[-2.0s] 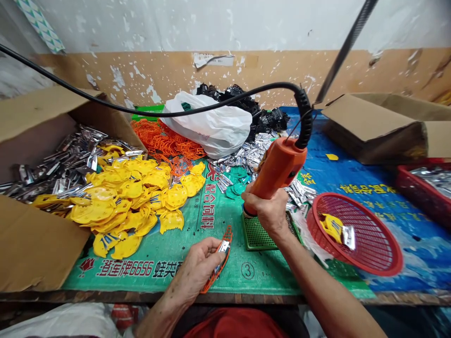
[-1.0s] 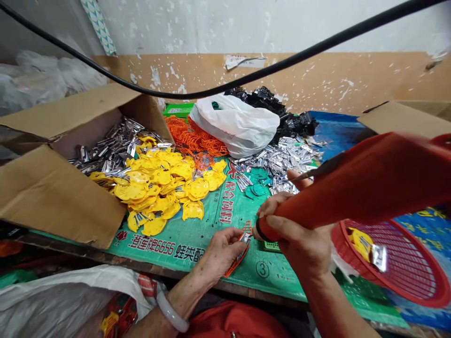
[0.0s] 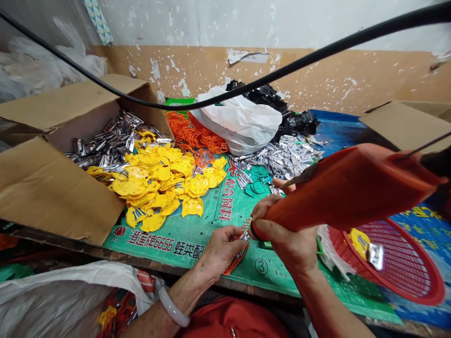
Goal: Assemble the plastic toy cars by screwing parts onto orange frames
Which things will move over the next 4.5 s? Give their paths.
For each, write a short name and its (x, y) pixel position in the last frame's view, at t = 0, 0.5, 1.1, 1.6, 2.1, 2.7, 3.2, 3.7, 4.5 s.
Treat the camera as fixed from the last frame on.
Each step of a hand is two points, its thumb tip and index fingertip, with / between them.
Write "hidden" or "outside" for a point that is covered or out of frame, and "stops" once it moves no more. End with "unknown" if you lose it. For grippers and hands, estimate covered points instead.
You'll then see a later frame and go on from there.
orange electric screwdriver: (345, 191) (357, 193) (337, 174) (325, 172) (318, 173) hidden hidden hidden hidden
orange toy car frame: (238, 253) (238, 251) (239, 244) (239, 243) (241, 241) (244, 235) (243, 237) (242, 238) (241, 240)
left hand: (254, 242)/(251, 240) (252, 242)/(251, 239) (249, 240)/(249, 238) (248, 238)/(239, 218) (249, 240)/(249, 225) (249, 255)/(244, 222) (253, 249)/(249, 238) (254, 246)/(247, 239) (253, 245)/(247, 242)
right hand: (256, 221)/(264, 210) (258, 221)/(274, 187) (272, 191)/(278, 192) (269, 191)/(275, 193) (267, 192)/(273, 193) (297, 211)/(312, 192) (268, 230)/(291, 185) (264, 227)/(283, 189) (253, 230)/(264, 214)

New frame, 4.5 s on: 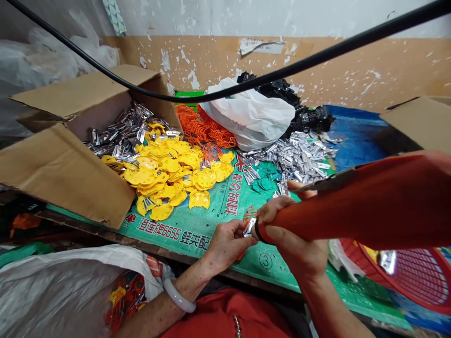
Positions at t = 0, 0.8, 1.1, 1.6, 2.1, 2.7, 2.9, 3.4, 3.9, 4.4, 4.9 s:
orange electric screwdriver: (366, 202) (388, 191) (388, 160) (344, 120) stops
orange toy car frame: (247, 233) (251, 228) (247, 232) (249, 218) (247, 223) (223, 220) (219, 218) (225, 215) (227, 215) (223, 213) (241, 210)
silver toy car side piece: hidden hidden hidden hidden hidden hidden hidden hidden hidden (212, 159) (246, 216)
left hand: (260, 238)/(254, 235) (261, 241)/(255, 234) (255, 228)/(254, 228) (240, 215)/(245, 208) (217, 216)/(217, 196) (212, 218)/(214, 213) (212, 217)/(213, 213) (217, 217)/(218, 217) (220, 217)/(220, 215) (218, 216)/(220, 214) (237, 222)/(241, 212)
right hand: (263, 223)/(274, 208) (277, 217)/(296, 185) (299, 189)/(308, 188) (266, 219)/(276, 199) (243, 222)/(240, 205) (218, 169)/(219, 162) (219, 175)/(222, 169) (212, 166)/(215, 161) (209, 167)/(211, 162) (212, 167)/(214, 163) (251, 220)/(242, 218)

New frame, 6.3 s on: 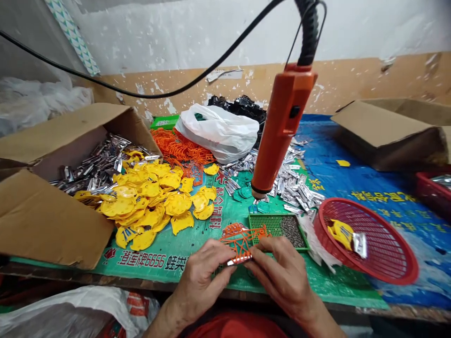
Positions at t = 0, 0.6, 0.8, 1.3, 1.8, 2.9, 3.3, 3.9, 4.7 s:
orange toy car frame: (243, 244) (245, 255) (245, 256) (247, 262) (248, 260) (248, 253) (244, 254) (231, 266) (227, 276)
silver toy car side piece: (239, 260) (234, 278) (234, 281) (234, 286) hidden hidden hidden (233, 277) (231, 267)
left hand: (232, 266)/(242, 259) (231, 275)/(245, 272) (231, 277)/(245, 277) (235, 280)/(248, 286) (237, 277)/(251, 281) (230, 268)/(241, 275) (229, 269)/(241, 273) (235, 282)/(238, 298) (233, 277)/(235, 284)
right hand: (250, 259)/(249, 253) (256, 277)/(254, 273) (256, 279)/(254, 276) (255, 284)/(255, 282) (260, 278)/(255, 278) (264, 272)/(255, 271) (259, 272)/(252, 272) (232, 283)/(244, 288) (227, 274)/(236, 275)

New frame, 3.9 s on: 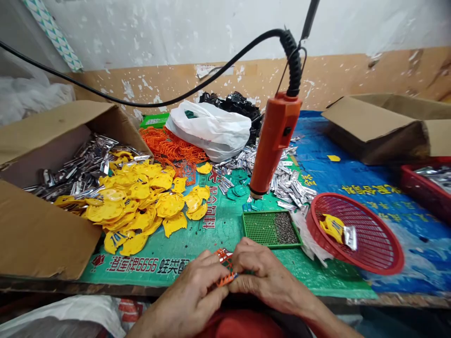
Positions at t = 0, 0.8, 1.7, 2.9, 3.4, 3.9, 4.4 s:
orange electric screwdriver: (273, 146) (273, 146) (271, 117) (268, 171) (268, 171) (311, 167) (306, 175)
orange toy car frame: (224, 268) (221, 278) (221, 265) (225, 259) (225, 258) (228, 257) (225, 261)
silver toy car side piece: (227, 279) (225, 267) (221, 254) (226, 249) (227, 246) stops
left hand: (228, 284)/(232, 299) (226, 279)/(229, 285) (225, 261)/(231, 265) (230, 255)/(231, 261) (230, 251)/(231, 252) (234, 254)/(236, 251) (233, 255)/(232, 253)
right hand: (225, 285)/(238, 289) (221, 275)/(230, 276) (239, 148)/(247, 125) (240, 186)/(249, 187) (239, 188)/(247, 186) (252, 203)/(261, 192) (237, 219)/(246, 205)

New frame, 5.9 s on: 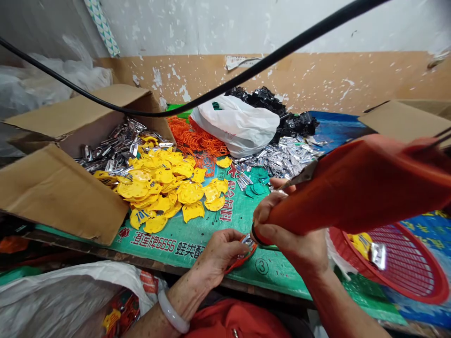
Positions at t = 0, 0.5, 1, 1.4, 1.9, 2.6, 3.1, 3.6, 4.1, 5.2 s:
orange electric screwdriver: (352, 188) (400, 202) (390, 206) (389, 206) (387, 210) (381, 194) (393, 200) (403, 203) (354, 189) (336, 190)
orange toy car frame: (242, 253) (243, 247) (247, 243) (247, 243) (250, 240) (255, 241) (255, 241) (261, 235) (246, 239) (245, 235)
silver toy car side piece: (247, 241) (243, 238) (243, 234) (243, 236) (248, 235) (257, 238) (262, 238) (257, 235) (246, 226) (248, 233)
left hand: (257, 248)/(250, 245) (245, 241)/(247, 242) (244, 241)/(246, 239) (244, 241)/(247, 237) (249, 239)/(249, 242) (252, 232)/(254, 226) (262, 254)/(258, 252) (257, 247)/(260, 255) (246, 231)/(253, 243) (246, 238)/(250, 250)
right hand: (257, 225)/(267, 220) (308, 216)/(319, 210) (307, 222)/(318, 219) (305, 222)/(317, 226) (305, 223)/(316, 228) (315, 211)/(335, 177) (318, 217)/(344, 170) (326, 218)/(350, 167) (292, 205)/(314, 162) (274, 211)/(299, 164)

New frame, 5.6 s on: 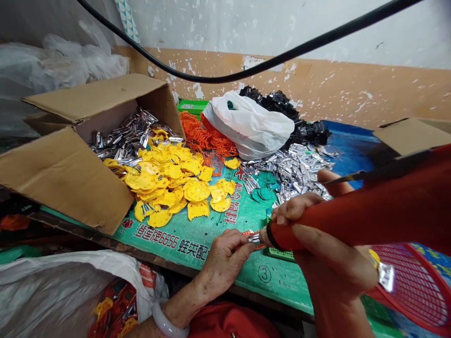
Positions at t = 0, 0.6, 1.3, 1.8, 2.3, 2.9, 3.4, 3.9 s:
orange electric screwdriver: (370, 207) (378, 206) (390, 200) (393, 204) (394, 177) (359, 174) (364, 132) (364, 132)
orange toy car frame: (252, 239) (252, 238) (250, 238) (249, 240) (252, 230) (250, 235) (235, 244) (222, 232)
silver toy car side piece: (254, 238) (255, 238) (253, 241) (251, 243) (249, 228) (246, 227) (232, 226) (211, 234)
left hand: (253, 242)/(255, 255) (256, 244)/(253, 260) (253, 244)/(247, 260) (253, 245)/(248, 260) (244, 239)/(246, 249) (243, 235)/(248, 238) (234, 227)/(236, 234) (213, 219)/(217, 212)
right hand: (289, 221)/(323, 174) (286, 223)/(318, 172) (272, 224)/(279, 205) (269, 228)/(288, 188) (301, 196)/(311, 191) (293, 188)/(305, 187) (245, 254)/(237, 222) (231, 212)/(226, 203)

